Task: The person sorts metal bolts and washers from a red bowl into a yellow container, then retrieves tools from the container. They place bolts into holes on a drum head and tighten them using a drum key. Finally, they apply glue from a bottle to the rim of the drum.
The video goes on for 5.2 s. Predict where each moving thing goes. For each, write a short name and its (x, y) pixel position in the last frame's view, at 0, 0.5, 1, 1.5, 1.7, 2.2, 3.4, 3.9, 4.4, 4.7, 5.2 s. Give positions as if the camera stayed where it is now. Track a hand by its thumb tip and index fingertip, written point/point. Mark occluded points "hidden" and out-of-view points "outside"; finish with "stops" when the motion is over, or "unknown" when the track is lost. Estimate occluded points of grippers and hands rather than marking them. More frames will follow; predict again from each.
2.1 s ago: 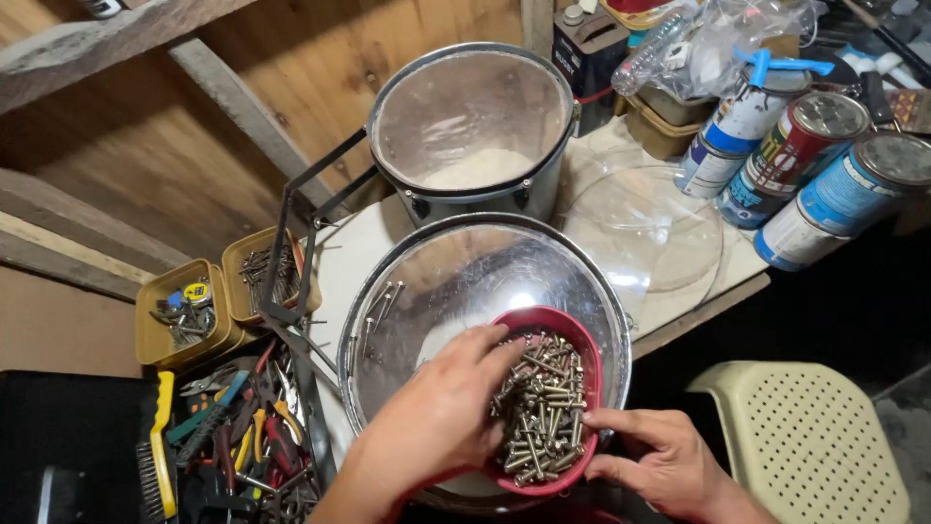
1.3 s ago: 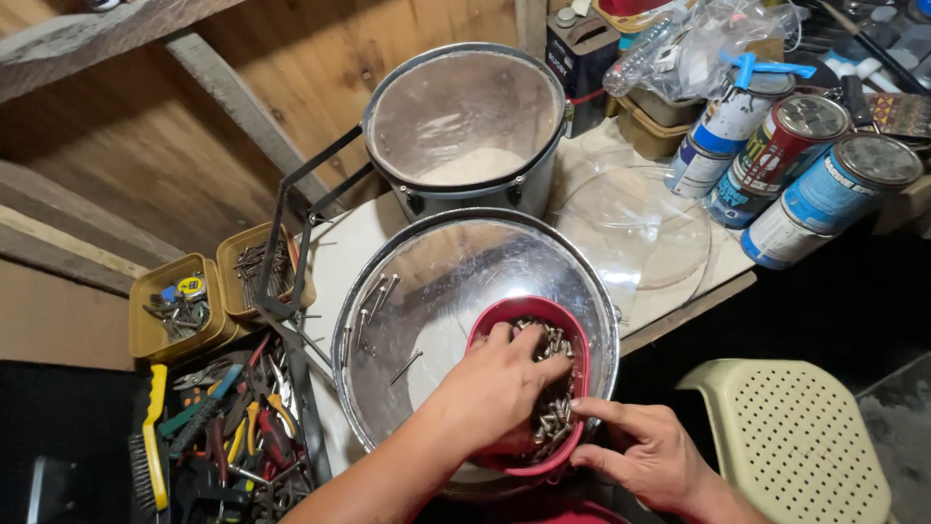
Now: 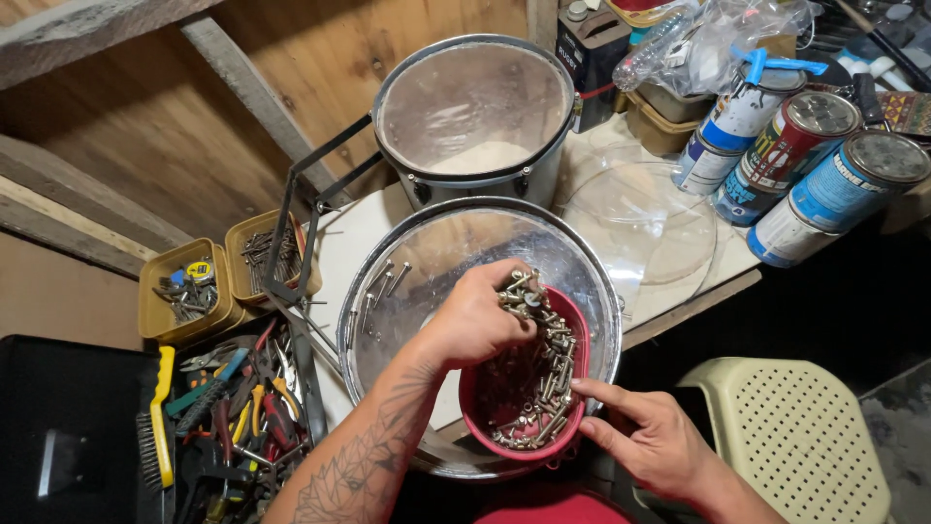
red oval bowl of bolts: (525, 376) (522, 354) stops
handful of metal bolts: (524, 297) (496, 283) (471, 289) (466, 287) (462, 282) (462, 282) (464, 289) (468, 291) (461, 298) stops
small metal washer: hidden hidden hidden hidden hidden hidden (615, 269) (585, 261) (502, 243) stops
left hand: (528, 329)/(528, 304) (513, 310)/(506, 285) (494, 313)/(485, 282) (493, 311)/(479, 284) (494, 306)/(477, 278) (492, 307)/(477, 280) (495, 310)/(480, 285) (499, 314)/(484, 290) (493, 321)/(474, 297) (487, 323)/(476, 297) (485, 323)/(474, 297)
right hand: (584, 427)/(572, 386) (558, 419)/(556, 377) (588, 342)/(593, 332) (555, 342)/(545, 348) (558, 347)/(533, 335) (550, 358)/(554, 359) (622, 273)/(606, 253) (593, 259)/(575, 239) (511, 194)/(495, 191) (574, 215)/(554, 201) (559, 362)/(558, 318)

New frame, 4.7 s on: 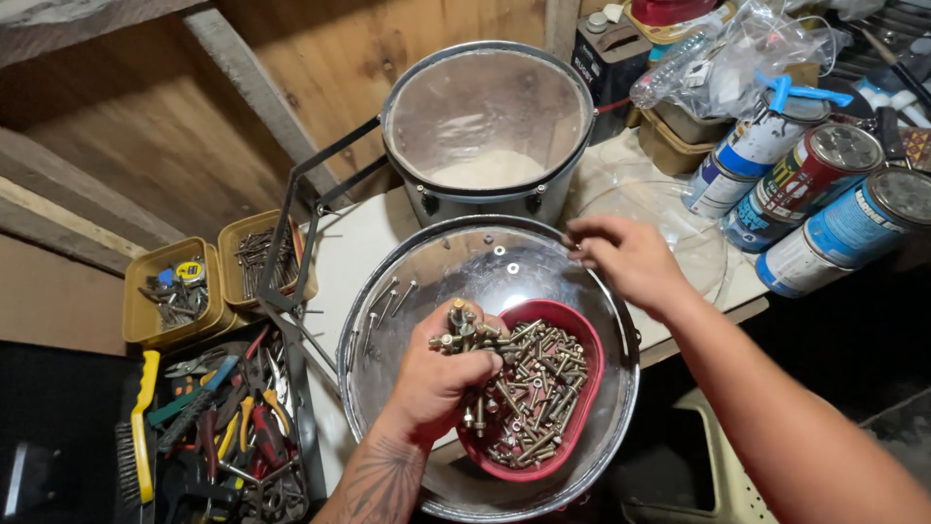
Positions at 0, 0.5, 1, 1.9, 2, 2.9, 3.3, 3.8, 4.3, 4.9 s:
red oval bowl of bolts: (531, 390) (526, 391) (520, 388) (520, 388) (520, 388) (520, 388) (520, 388) (521, 384) (505, 406) (512, 413)
handful of metal bolts: (468, 336) (463, 337) (458, 334) (422, 322) (417, 322) (411, 327) (413, 328) (408, 331) (412, 331) (384, 324)
left hand: (495, 363)/(485, 334) (493, 363)/(483, 335) (489, 357)/(473, 328) (450, 334)/(427, 304) (444, 333)/(423, 303) (437, 343)/(414, 311) (440, 343)/(418, 309) (434, 349)/(414, 318) (433, 344)/(413, 312) (405, 330)/(380, 303)
right hand: (588, 247)/(567, 229) (570, 406)/(570, 360) (567, 386)/(562, 370) (522, 398)/(490, 399) (545, 389)/(510, 391) (530, 412)/(510, 403) (519, 421)/(497, 392) (470, 462)/(471, 418) outside/(497, 493) outside/(505, 381)

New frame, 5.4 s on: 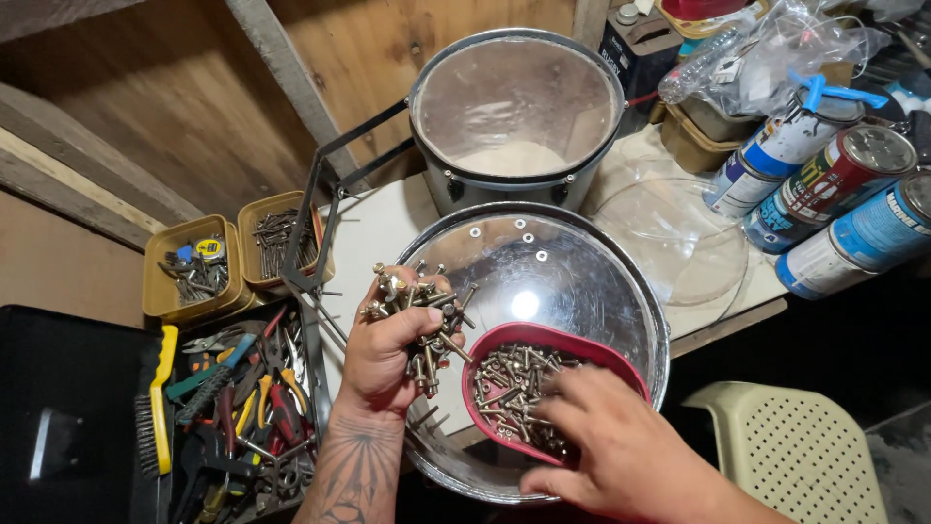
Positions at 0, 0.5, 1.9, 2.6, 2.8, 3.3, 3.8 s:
red oval bowl of bolts: (553, 393) (555, 391) (550, 380) (564, 392) (555, 387) (561, 386) (567, 380)
handful of metal bolts: (416, 307) (421, 308) (437, 312) (531, 348) (571, 389) hidden hidden
left hand: (436, 316)/(414, 291) (444, 316)/(419, 292) (460, 320)/(437, 296) (527, 370)/(546, 345) (562, 416)/(571, 374) (495, 352)/(491, 336) (459, 355)/(459, 364)
right hand: (519, 492)/(537, 413) (543, 452)/(523, 412) (493, 472)/(506, 361) (563, 468)/(566, 427) (597, 432)/(604, 395) (606, 411)/(638, 350) (637, 384)/(641, 354)

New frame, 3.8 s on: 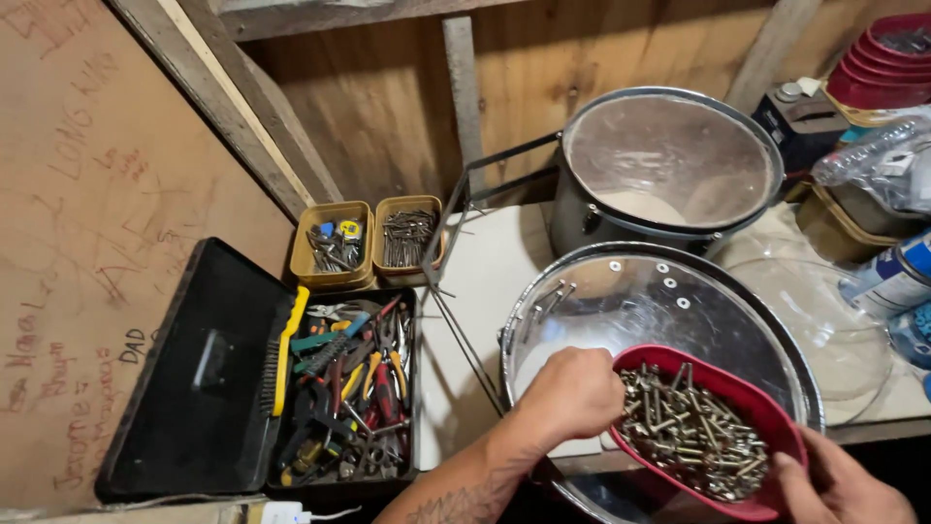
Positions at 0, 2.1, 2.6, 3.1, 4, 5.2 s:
red oval bowl of bolts: (703, 431) (402, 230) stops
yellow plastic tool container: (333, 242) (325, 235) (325, 234) (326, 235) (473, 302) (712, 421)
left hand: (610, 374)/(598, 385) (349, 266)/(356, 273) (333, 259)/(338, 280) (331, 261)/(323, 265) (418, 368)/(425, 363) (690, 482)/(687, 480)

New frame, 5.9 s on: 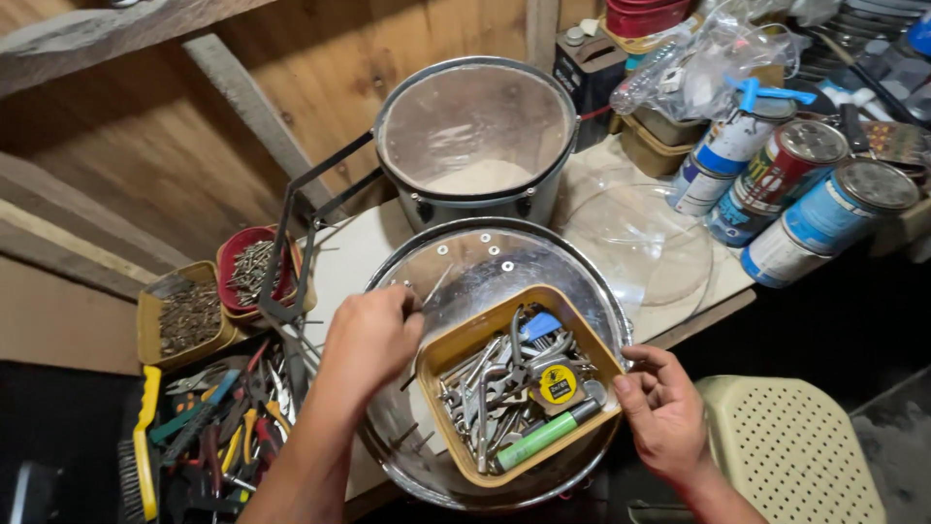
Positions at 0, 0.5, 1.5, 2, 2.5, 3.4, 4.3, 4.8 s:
bunch of tools with tape measure and green marker: (550, 396) (550, 396) (551, 392) (549, 388) (550, 391) (544, 385) (536, 354) (532, 335)
left hand: (413, 320)/(421, 322) (535, 410)/(529, 336) (550, 449)/(545, 337) (533, 453)/(535, 345) (538, 451)/(530, 350) (521, 424)/(518, 353) (518, 401)/(515, 342) (518, 384)/(509, 329)
right hand: (619, 382)/(623, 353) (622, 382)/(613, 365) (617, 383)/(608, 367) (617, 384)/(607, 370) (615, 386)/(606, 372) (622, 387)/(615, 373) (624, 385)/(619, 377) (619, 385)/(620, 354)

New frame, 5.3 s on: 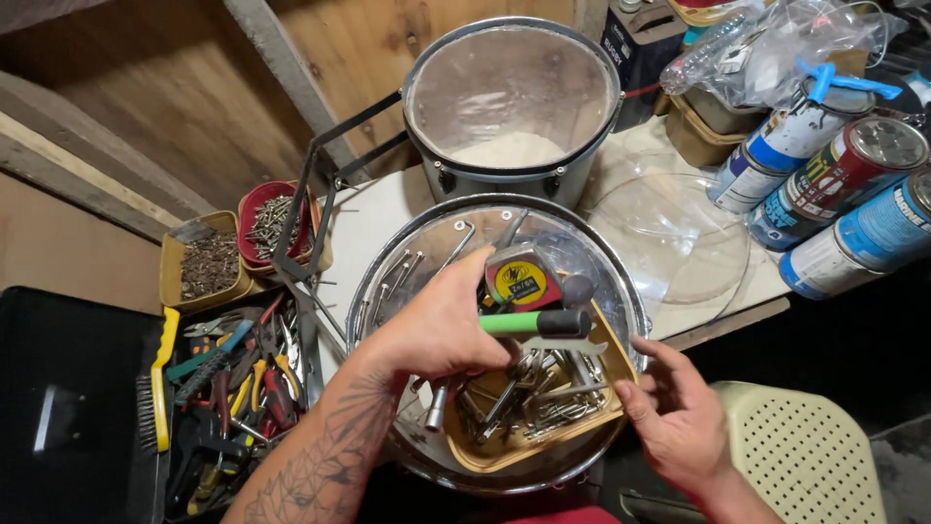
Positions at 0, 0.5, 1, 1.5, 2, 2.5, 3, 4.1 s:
bunch of tools with tape measure and green marker: (516, 298) (496, 270) (474, 261) (477, 259) (473, 261) (476, 269) (455, 267) (530, 350)
hex key set in blue holder: (547, 320) (547, 320) (547, 320) (547, 320) (547, 320) (535, 325) (558, 318) (567, 379)
left hand: (505, 354)/(515, 283) (504, 327)/(510, 250) (492, 317)/(491, 243) (498, 313)/(494, 244) (494, 313)/(487, 242) (497, 323)/(489, 247) (483, 319)/(463, 242) (486, 339)/(482, 305)
right hand: (620, 390)/(635, 344) (472, 414)/(470, 412) (512, 414)/(546, 368) (484, 474)/(459, 439) (480, 467)/(501, 389) (491, 401)/(537, 365) (561, 355)/(573, 337) (629, 472)/(603, 416)

